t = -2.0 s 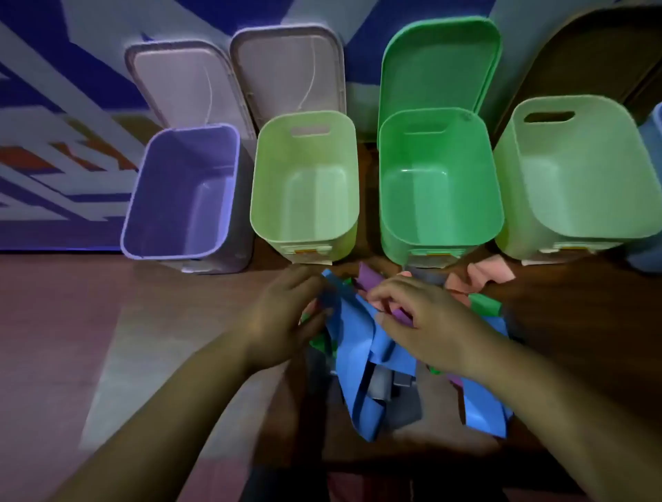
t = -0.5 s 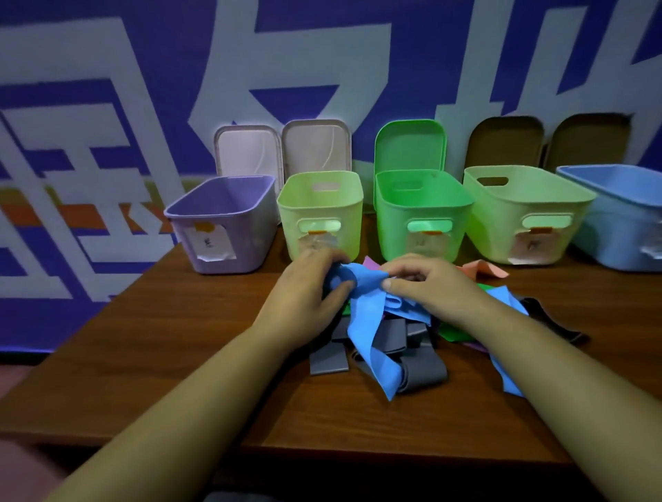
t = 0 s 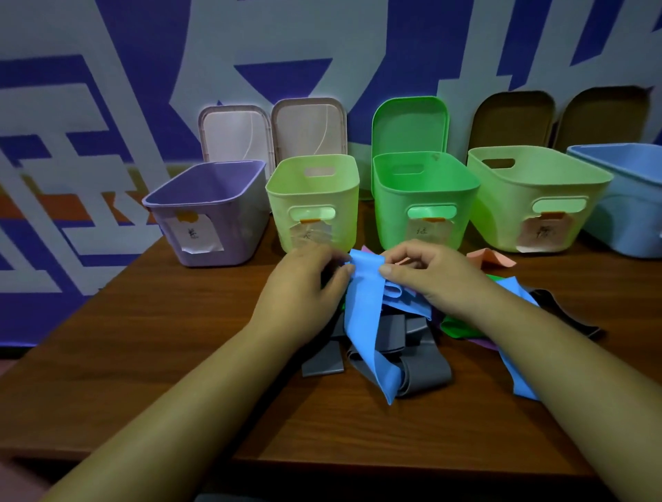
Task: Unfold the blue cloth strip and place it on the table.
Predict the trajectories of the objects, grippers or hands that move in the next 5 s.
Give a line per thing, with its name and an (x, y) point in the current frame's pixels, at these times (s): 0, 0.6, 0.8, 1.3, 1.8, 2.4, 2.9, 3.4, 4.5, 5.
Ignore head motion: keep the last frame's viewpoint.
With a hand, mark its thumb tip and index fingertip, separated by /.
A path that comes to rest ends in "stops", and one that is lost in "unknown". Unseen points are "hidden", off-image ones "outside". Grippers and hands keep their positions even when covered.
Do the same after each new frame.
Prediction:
blue cloth strip: (363, 323) (367, 321) (360, 324) (376, 319) (366, 263) (349, 274) (358, 237) (404, 133) (610, 180) outside
left hand: (348, 265)/(348, 261) (351, 260)/(354, 265) (353, 258)/(357, 263) (339, 252)/(340, 258) (275, 240)/(283, 252) (364, 248)/(382, 246) (370, 136)/(379, 131) outside outside outside
right hand: (382, 268)/(383, 270) (384, 266)/(397, 268) (377, 270)/(380, 279) (387, 258)/(419, 278) (447, 219)/(452, 244) (435, 224)/(435, 246) (414, 225)/(413, 233) (437, 159)/(393, 201) (657, 292)/(654, 297) outside

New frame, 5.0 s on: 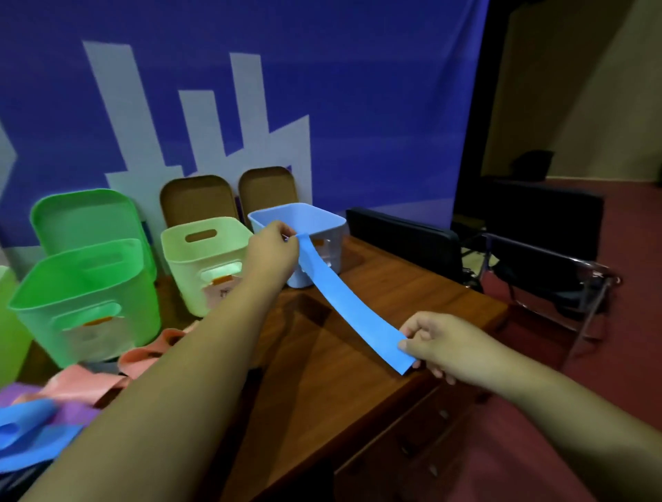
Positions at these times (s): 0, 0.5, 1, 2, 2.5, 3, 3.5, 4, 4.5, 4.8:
blue cloth strip: (349, 307) (374, 328) (380, 334) (374, 327) stops
blue cloth strip: (149, 448) (149, 448) (149, 448) (149, 448) (179, 425) (162, 421) (159, 429) (160, 427) (145, 395) (147, 384)
left hand: (289, 239)/(295, 240) (317, 272)/(319, 272) (327, 284)/(316, 282) (102, 366)/(106, 369) (154, 386)/(160, 367) (142, 357)/(149, 344) (156, 369)/(154, 344) (156, 377)/(160, 347) (79, 351)/(102, 325) (14, 340)/(51, 316)
right hand: (401, 344)/(401, 341) (425, 355)/(420, 342) (425, 359)/(419, 344) (169, 353)/(179, 366) (173, 368)/(182, 362) (172, 349)/(179, 353) (167, 355)/(163, 372) (167, 360)/(155, 376) (185, 370)/(189, 376) (191, 363)/(197, 373)

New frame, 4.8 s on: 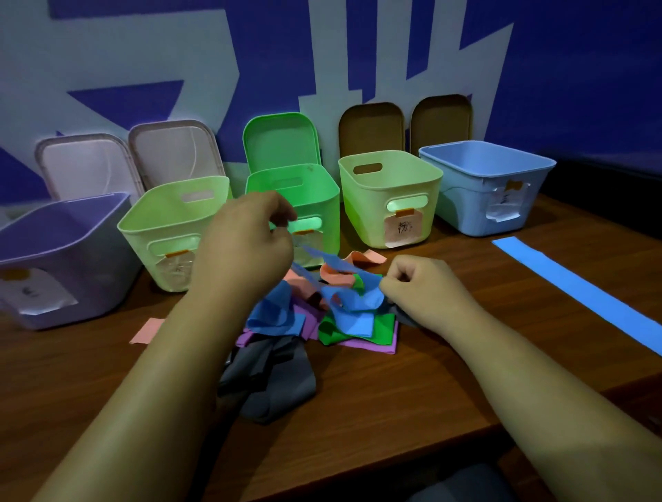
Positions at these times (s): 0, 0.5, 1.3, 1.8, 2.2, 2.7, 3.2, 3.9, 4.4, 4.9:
blue cloth strip: (352, 295) (343, 304) (338, 292) (369, 253) (369, 194) (370, 162) (365, 157) (547, 197) (633, 270) (625, 303)
left hand: (272, 231)/(294, 216) (328, 289)/(352, 277) (354, 265)/(352, 256) (377, 162)/(374, 157) (362, 73)/(355, 69) (349, 30)/(341, 27) (333, 13)/(327, 11) (456, 99)/(447, 100) (521, 183)/(518, 185) (517, 230)/(515, 232)
right hand: (388, 286)/(393, 296) (388, 274)/(388, 285) (397, 249)/(394, 261) (375, 258)/(371, 256) (381, 267)/(372, 261) (384, 243)/(375, 246) (376, 265)/(371, 259) (603, 287)/(596, 281) outside outside

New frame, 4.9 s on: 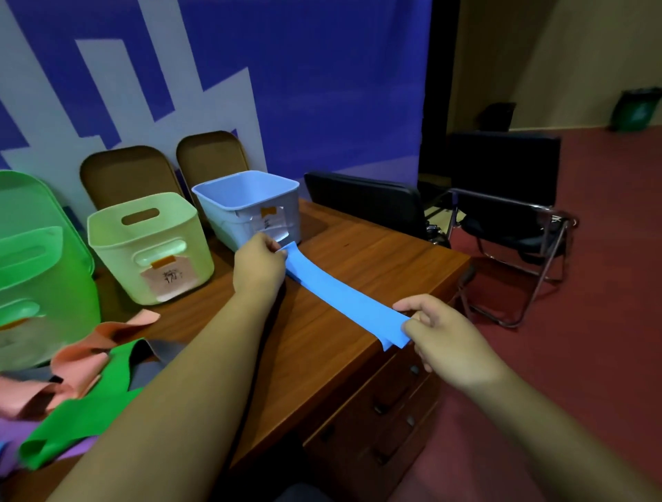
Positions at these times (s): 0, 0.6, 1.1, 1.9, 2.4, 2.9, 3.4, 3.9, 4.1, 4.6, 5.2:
blue cloth strip: (343, 297) (343, 298) (343, 298) (297, 265) stops
left hand: (281, 250)/(278, 253) (281, 254)/(276, 255) (277, 255)/(273, 257) (201, 289)/(201, 308) outside outside outside outside outside outside outside
right hand: (409, 324)/(393, 308) (406, 324)/(390, 309) (401, 324)/(390, 311) (270, 312)/(265, 325) (4, 375)/(5, 394) outside outside outside outside outside (47, 335)/(39, 354)

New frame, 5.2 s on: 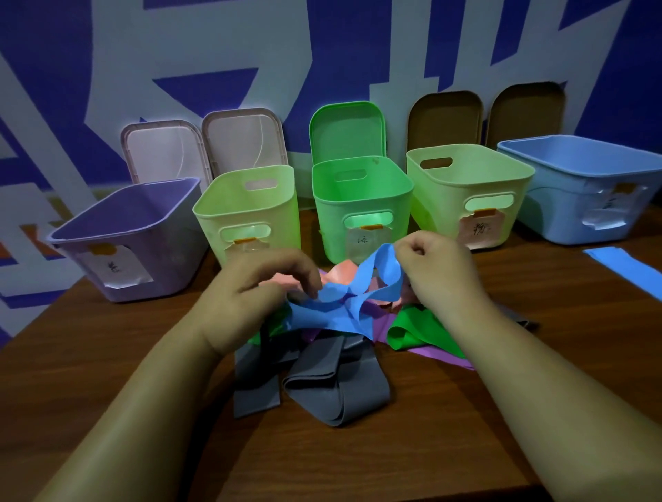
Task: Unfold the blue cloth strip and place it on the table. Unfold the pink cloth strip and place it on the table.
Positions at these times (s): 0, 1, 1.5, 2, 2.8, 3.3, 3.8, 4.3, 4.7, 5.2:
blue cloth strip: (352, 300) (366, 242) (363, 147) (436, 154) outside outside outside outside (588, 254) (588, 254)
left hand: (277, 301)/(313, 289) (328, 136)/(333, 131) outside outside (615, 190)/(613, 195) (616, 230)/(609, 232) (607, 242)/(610, 242) (611, 249)/(614, 236) (619, 248)/(611, 258) (378, 252)/(377, 261)
right hand: (404, 246)/(396, 259) (389, 230)/(383, 262) (365, 258)/(355, 258) (455, 259)/(456, 274) outside outside outside outside outside (467, 282)/(470, 303)

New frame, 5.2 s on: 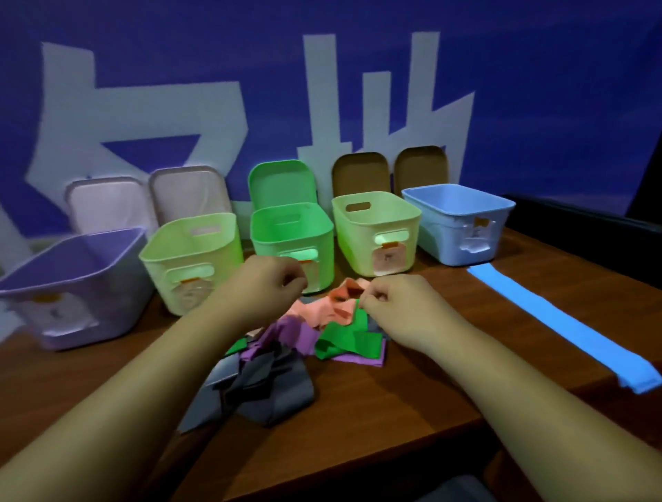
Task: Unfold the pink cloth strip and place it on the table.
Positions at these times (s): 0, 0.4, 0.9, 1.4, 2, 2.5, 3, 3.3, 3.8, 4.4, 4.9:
pink cloth strip: (313, 311) (313, 311) (236, 316) (247, 302) (248, 309) (244, 310) (244, 310) (245, 312) (244, 313) (247, 315) (236, 307)
left hand: (300, 280)/(300, 288) (211, 304)/(213, 305) (213, 309)/(217, 306) (238, 298)/(247, 283) (238, 309)/(244, 292) (235, 311)/(239, 297) (236, 312)/(239, 300) (233, 316)/(242, 302) (235, 309)/(241, 298) (244, 313)/(245, 306) (218, 297)/(215, 298)
right hand: (366, 298)/(370, 314) (260, 286)/(261, 298) (253, 319)/(255, 318) (256, 292)/(259, 292) (254, 305)/(257, 300) (258, 306)/(251, 296) (258, 304)/(251, 298) (256, 306)/(255, 298) (254, 308)/(256, 306) (257, 308)/(259, 307) (263, 304)/(263, 302)

